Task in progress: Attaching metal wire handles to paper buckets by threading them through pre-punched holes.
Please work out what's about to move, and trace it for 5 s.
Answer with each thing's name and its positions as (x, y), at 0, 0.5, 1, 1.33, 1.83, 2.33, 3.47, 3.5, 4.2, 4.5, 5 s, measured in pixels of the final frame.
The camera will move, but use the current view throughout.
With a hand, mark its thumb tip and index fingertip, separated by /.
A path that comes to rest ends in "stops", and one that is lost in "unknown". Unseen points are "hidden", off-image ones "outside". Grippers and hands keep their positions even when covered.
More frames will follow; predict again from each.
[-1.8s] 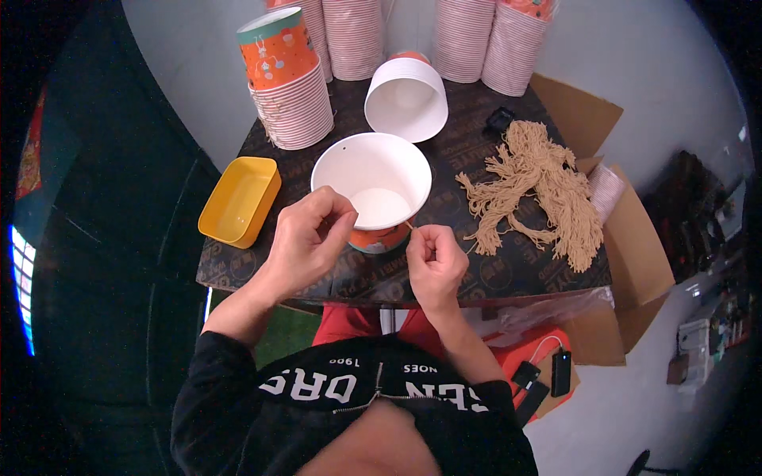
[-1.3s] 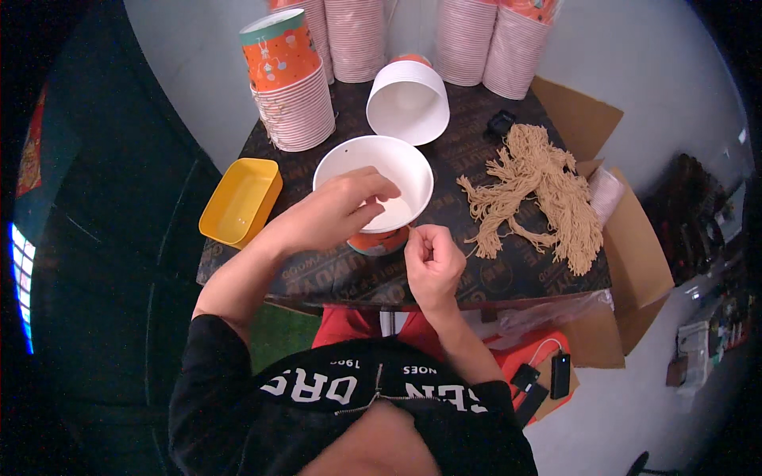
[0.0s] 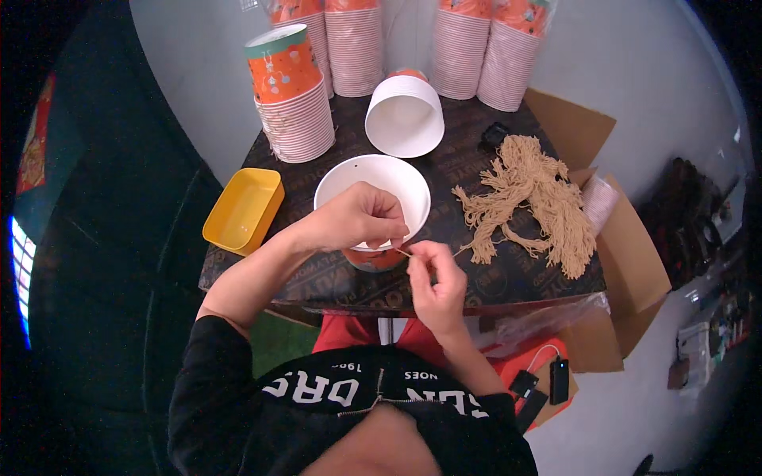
orange paper bucket with white interior: (373, 212) (375, 212) (376, 212) (375, 212) (386, 203) (381, 204) (384, 209) stops
piece of tan twine: (412, 256) (416, 228) (421, 220) (412, 233) (411, 218) (414, 224) (416, 239) (415, 239) (409, 239) (412, 236) (414, 243)
left hand: (397, 237)/(396, 242) (409, 241)/(407, 238) (411, 239)/(407, 236) (406, 239)/(403, 232) (401, 221)/(400, 218) (401, 228)/(397, 223) (393, 233)/(391, 228) (393, 237)/(392, 230) (401, 239)/(399, 234) (401, 236)/(402, 233) (403, 248)/(405, 241)
right hand: (414, 259)/(415, 250) (432, 236)/(424, 234) (424, 233)/(424, 225) (416, 241)/(419, 239) (422, 223)/(417, 208) (414, 228)/(410, 217) (421, 237)/(423, 236) (420, 236)/(423, 235) (412, 240)/(415, 239) stops

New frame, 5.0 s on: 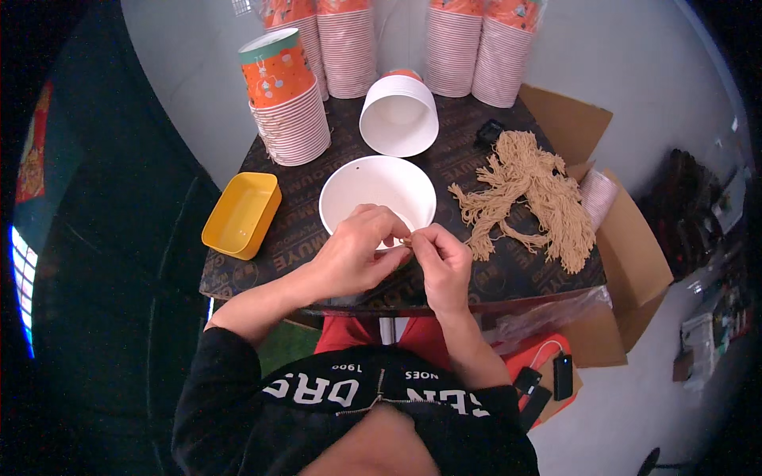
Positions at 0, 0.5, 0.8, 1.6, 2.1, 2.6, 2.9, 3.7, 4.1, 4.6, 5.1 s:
orange paper bucket with white interior: (377, 212) (378, 213) (379, 214) (339, 216) (372, 216) (373, 217) (373, 217) (372, 216) (368, 220) (358, 226) (357, 225)
piece of tan twine: (410, 242) (418, 258) (420, 256) (440, 244) (446, 220) (439, 215) (438, 217) (425, 242) (422, 249) (383, 226) (378, 225)
left hand: (398, 247)/(401, 240) (387, 241)/(389, 236) (381, 240)/(380, 238) (342, 257)/(348, 245) (414, 265)/(428, 240) (432, 308)/(426, 292) (413, 304)/(411, 307) (330, 256)/(329, 243) (345, 258)/(346, 250) (346, 260)/(345, 249) (334, 250)/(337, 247)
right hand: (413, 239)/(410, 241) (425, 269)/(429, 260) (433, 267)/(432, 262) (464, 278)/(457, 280) (467, 241)/(451, 246) (455, 246)/(439, 249) (450, 257)/(443, 254) (437, 279)/(441, 277) (457, 288)/(466, 286) (411, 273)/(415, 274) (404, 272)/(409, 270)

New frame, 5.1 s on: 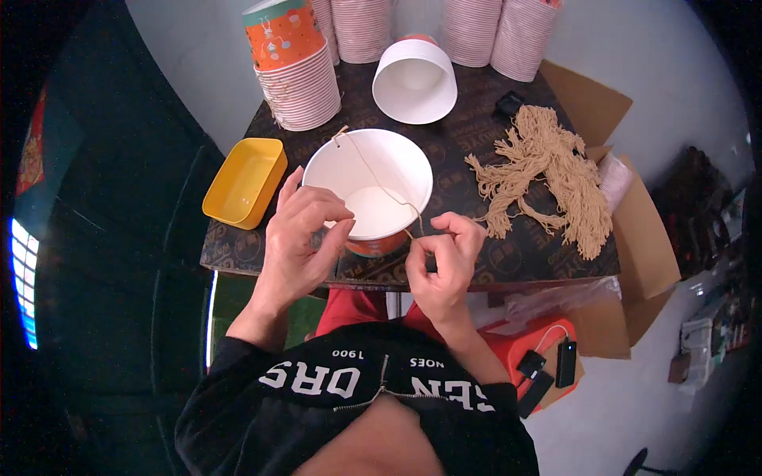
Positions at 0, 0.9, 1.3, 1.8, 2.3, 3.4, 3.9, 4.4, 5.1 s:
piece of tan twine: (391, 194) (404, 204) (402, 203) (418, 201) (409, 188) (405, 208) (390, 182) (382, 178) (383, 173)
left hand: (341, 221)/(345, 218) (389, 223)/(398, 216) (381, 219)/(377, 219) (400, 223)/(399, 225) (402, 217)/(402, 217) (402, 225)/(398, 219) (391, 218)/(387, 211) (391, 218)/(387, 214) (389, 202)/(384, 205)
right hand: (416, 246)/(422, 244) (407, 235)/(414, 232) (411, 243)/(418, 237) (431, 229)/(434, 221) (430, 193)/(427, 175) (418, 214)/(418, 208) (411, 216)/(408, 206) (411, 217)/(407, 204) (411, 234)/(416, 231)

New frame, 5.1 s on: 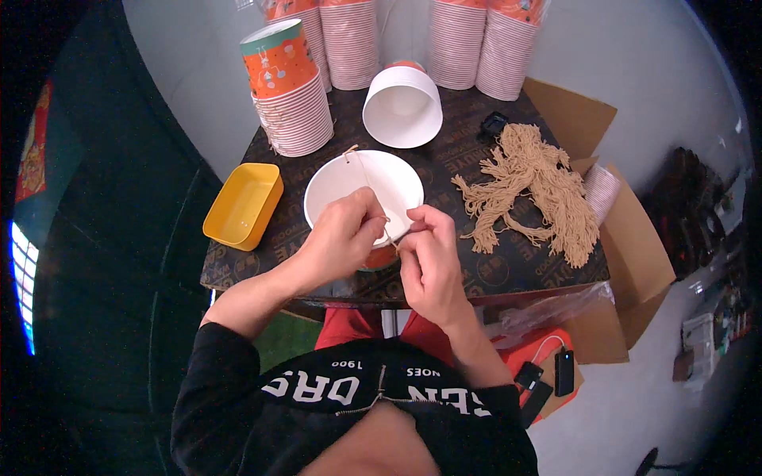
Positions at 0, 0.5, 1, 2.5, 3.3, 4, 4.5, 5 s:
piece of tan twine: (374, 195) (374, 199) (378, 194) (403, 196) stops
left hand: (380, 222)/(375, 224) (375, 213)/(370, 217) (377, 219)/(374, 218) (369, 214)/(373, 201) (288, 211)/(287, 185) (300, 216)/(302, 196) stops
right hand: (401, 251)/(405, 248) (412, 249)/(411, 240) (404, 245)/(406, 241) (460, 332)/(463, 323) (508, 421)/(532, 423) (500, 435)/(520, 423) (508, 431)/(526, 414) (502, 441)/(512, 435)

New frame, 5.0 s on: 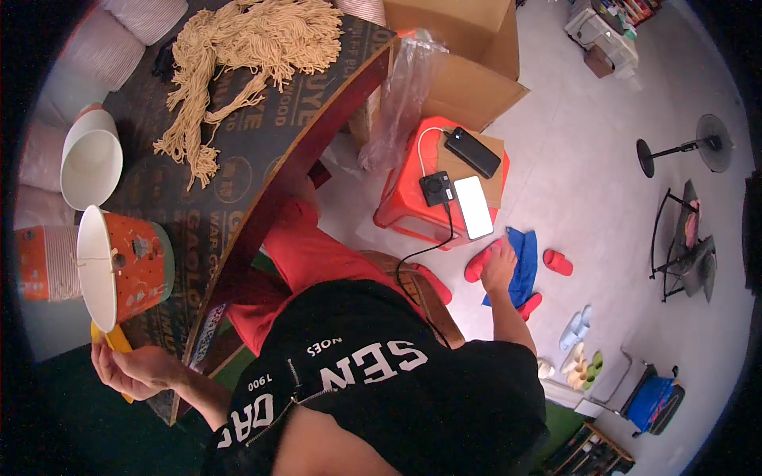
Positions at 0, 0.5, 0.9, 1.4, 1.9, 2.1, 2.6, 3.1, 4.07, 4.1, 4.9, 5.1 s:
piece of tan twine: (99, 258) (99, 258) (99, 258) (99, 258) (99, 258) (99, 258) (99, 258) (107, 260) (123, 263) (124, 263) (114, 271) (113, 261)
left hand: (108, 355)/(96, 343) (108, 359)/(96, 347) (107, 355)/(94, 342) (106, 351)/(94, 338) (120, 369)/(109, 365) (123, 374)/(112, 371) (102, 328)/(94, 314) (122, 283)/(126, 271) (105, 277)/(107, 262) (108, 272)/(110, 256) (114, 282)/(99, 258) (121, 289)/(111, 273)
right hand: (489, 257)/(491, 244) (479, 244)/(493, 228) (485, 240)/(487, 216) (493, 223)/(501, 204) (369, 184)/(363, 157) (284, 221)/(261, 204) (167, 237)/(153, 217) (124, 252)/(131, 252) (132, 274)/(126, 273) (134, 265)/(128, 265) stops

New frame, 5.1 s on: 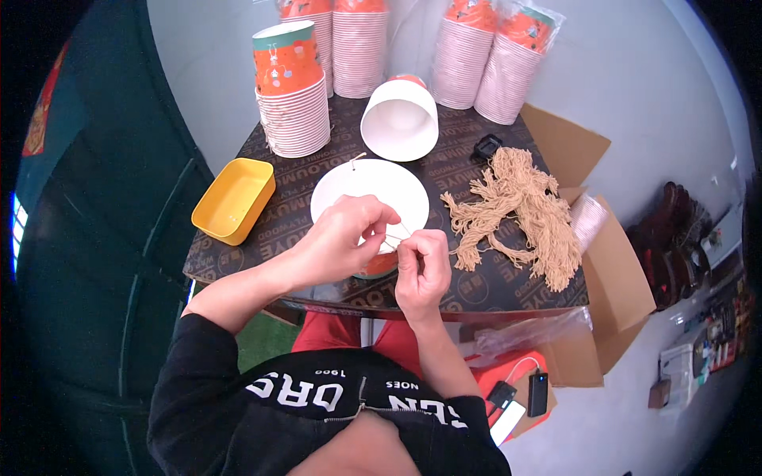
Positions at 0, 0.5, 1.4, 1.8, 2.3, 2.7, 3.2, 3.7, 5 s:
orange paper bucket with white interior: (370, 217) (371, 217) (370, 217) (370, 215) (371, 214) (371, 215) (376, 218) (376, 221) (305, 163)
piece of tan twine: (402, 226) (404, 224) (403, 224) (404, 225) (403, 235) (418, 227) (425, 220) (423, 224) (373, 154)
left hand: (378, 238)/(390, 225) (379, 258)/(380, 252) (384, 247)/(386, 240) (376, 254)/(384, 246) (381, 258)/(385, 254) (375, 262)/(376, 261) (371, 265)/(373, 266) (341, 249)/(342, 236) (247, 138)/(233, 150)
right hand: (398, 244)/(405, 245) (404, 244)/(414, 244) (400, 252)/(402, 249) (401, 249)/(402, 253) (406, 246)/(409, 246) (422, 236)/(424, 242) (430, 232)/(431, 237) (417, 242)/(420, 247) (449, 271)/(447, 262)

